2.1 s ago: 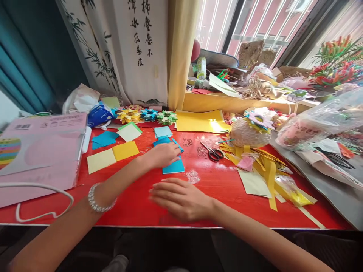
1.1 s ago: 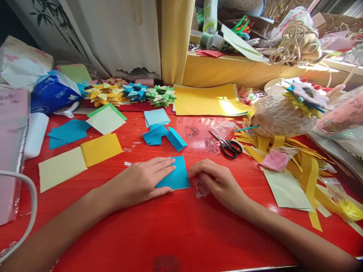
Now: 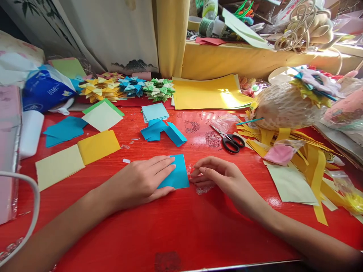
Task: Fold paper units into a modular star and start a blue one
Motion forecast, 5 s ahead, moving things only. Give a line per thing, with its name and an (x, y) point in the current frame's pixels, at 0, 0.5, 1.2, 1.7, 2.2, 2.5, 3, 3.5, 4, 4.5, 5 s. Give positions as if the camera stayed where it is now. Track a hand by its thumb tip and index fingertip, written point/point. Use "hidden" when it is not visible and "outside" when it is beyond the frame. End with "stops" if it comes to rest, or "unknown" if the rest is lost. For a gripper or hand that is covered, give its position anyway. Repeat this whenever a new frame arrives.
bright blue paper square: (177, 172) (176, 172) (192, 184) (184, 178) (182, 178) (182, 177) (183, 178) (184, 180) (183, 183) (178, 205) (181, 215)
left hand: (171, 189)/(176, 167) (172, 189)/(176, 167) (178, 199)/(185, 191) (181, 186)/(185, 176) (181, 183)/(182, 167) (183, 182)/(182, 167) (184, 182)/(183, 172) (183, 181)/(184, 176) (183, 183)/(184, 182) (183, 195)/(174, 199) (184, 184)/(179, 195)
right hand: (200, 168)/(197, 170) (198, 172)/(195, 172) (194, 178)/(188, 176) (189, 183)/(184, 182) (190, 179)/(186, 182) (190, 177)/(188, 182) (191, 178)/(188, 182) (191, 178)/(190, 186) (190, 179)/(189, 186) (186, 193)/(188, 202) (184, 196)/(197, 203)

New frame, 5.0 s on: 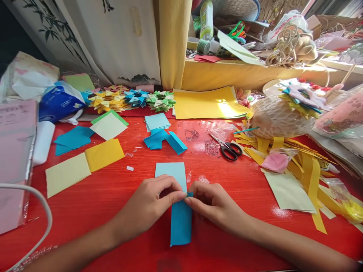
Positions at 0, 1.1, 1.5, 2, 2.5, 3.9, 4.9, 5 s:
bright blue paper square: (181, 219) (173, 187) (202, 144) stops
light blue paper square: (171, 173) (171, 173) (171, 173) (179, 183) (183, 181) (183, 185) (190, 209) (189, 220)
left hand: (185, 191)/(180, 202) (167, 165)/(167, 170) (176, 191)/(180, 173) (173, 189)/(177, 180) (177, 192)/(182, 193) (180, 187)/(180, 175) (183, 186)/(179, 194) (185, 190)/(180, 198)
right hand: (185, 202)/(197, 209) (187, 195)/(186, 199) (213, 156)/(208, 157) (206, 163)/(200, 175) (194, 183)/(181, 181) (193, 185)/(187, 193) (191, 189)/(195, 200) (188, 195)/(197, 205)

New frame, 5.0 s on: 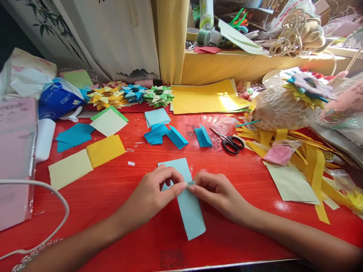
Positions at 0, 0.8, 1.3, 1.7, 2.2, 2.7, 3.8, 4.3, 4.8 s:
light blue paper square: (191, 212) (178, 192) (191, 152) (198, 149) stops
light blue paper square: (178, 168) (178, 168) (178, 168) (178, 168) (179, 185) (182, 193) (189, 178) (181, 188) (183, 195)
left hand: (187, 183)/(182, 190) (175, 171)/(172, 181) (159, 152)/(162, 162) (179, 179)/(173, 159) (172, 170)/(174, 169) (172, 180)/(178, 180) (179, 193)/(186, 187) (182, 182)/(184, 172) (185, 179)/(185, 165)
right hand: (190, 188)/(199, 197) (188, 193)/(193, 207) (206, 158)/(206, 175) (209, 153)/(214, 175) (195, 169)/(193, 171) (194, 176)/(195, 186) (198, 168)/(186, 176) (192, 180)/(184, 178) (192, 182)/(190, 192)

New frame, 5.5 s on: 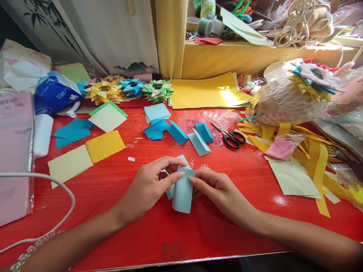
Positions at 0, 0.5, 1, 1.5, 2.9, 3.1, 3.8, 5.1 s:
light blue paper square: (183, 191) (181, 198) (186, 207) (189, 189) (208, 140) stops
light blue paper square: (175, 174) (175, 174) (175, 174) (175, 174) (176, 186) (179, 186) (177, 176) (184, 180)
left hand: (183, 172)/(187, 167) (182, 170)/(181, 159) (187, 184)/(187, 168) (184, 178)/(184, 165) (175, 175)/(177, 165) (176, 175)/(184, 164) (175, 169)/(175, 157) (182, 175)/(190, 166)
right hand: (191, 179)/(184, 186) (191, 181)/(190, 194) (187, 183)/(189, 189) (199, 168)/(200, 176) (191, 180)/(184, 171) (191, 178)/(185, 167) (192, 175)/(200, 187) (192, 171)/(185, 173)

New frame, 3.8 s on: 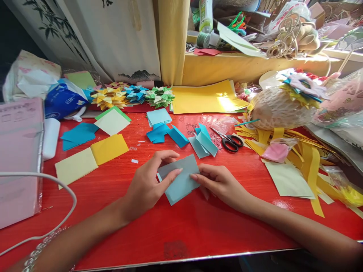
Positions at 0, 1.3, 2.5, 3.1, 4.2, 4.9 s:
light blue paper square: (179, 177) (186, 180) (183, 180) (179, 195) (197, 160) (188, 151)
light blue paper square: (172, 200) (172, 200) (172, 200) (172, 200) (172, 200) (179, 190)
left hand: (177, 170)/(177, 159) (184, 175)/(190, 168) (182, 173)/(188, 167) (187, 177)/(185, 181) (170, 154)/(165, 164) (179, 184)/(180, 179)
right hand: (193, 175)/(200, 187) (193, 172)/(186, 173) (192, 177)/(184, 175) (190, 188)/(188, 192) (208, 153)/(202, 159) (192, 178)/(187, 171)

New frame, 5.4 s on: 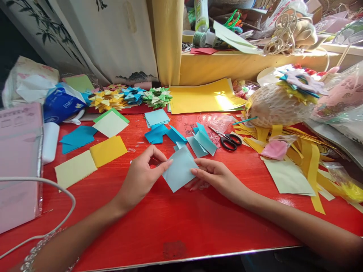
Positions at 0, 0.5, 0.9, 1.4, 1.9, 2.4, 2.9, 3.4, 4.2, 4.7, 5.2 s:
light blue paper square: (180, 168) (189, 166) (182, 179) (183, 178) (180, 176) (181, 178) (181, 178) (178, 184) (178, 210) (193, 189) (190, 171)
left hand: (171, 161)/(165, 163) (177, 181)/(182, 179) (183, 176)/(183, 166) (185, 177)/(185, 159) (184, 176)/(185, 157) (183, 178)/(186, 160) (183, 178)/(186, 161) (182, 171)/(182, 176) (185, 183)/(184, 188) (177, 170)/(175, 176) (179, 171)/(185, 152)
right hand: (193, 168)/(186, 167) (199, 157)/(187, 169) (193, 174)/(189, 178) (194, 165)/(189, 169) (192, 169)/(183, 165) (193, 169)/(182, 166) (192, 170)/(182, 165) (192, 174)/(181, 170) (190, 177)/(192, 183) (201, 158)/(204, 166) (195, 162)/(193, 171)

